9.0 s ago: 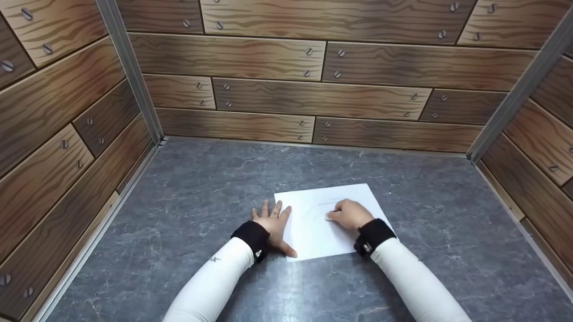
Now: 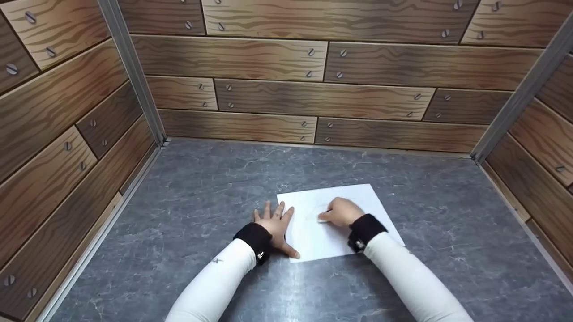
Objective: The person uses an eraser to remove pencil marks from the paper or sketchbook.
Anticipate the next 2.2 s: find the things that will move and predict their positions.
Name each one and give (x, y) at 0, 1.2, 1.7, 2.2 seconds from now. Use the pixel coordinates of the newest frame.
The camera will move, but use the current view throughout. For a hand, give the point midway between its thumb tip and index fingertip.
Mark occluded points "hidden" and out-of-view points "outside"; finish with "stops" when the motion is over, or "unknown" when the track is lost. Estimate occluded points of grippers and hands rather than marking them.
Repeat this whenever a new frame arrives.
small white eraser: (322, 218) (313, 216) (346, 203) (384, 200)
right hand: (332, 220) (322, 213) (352, 198) (388, 196)

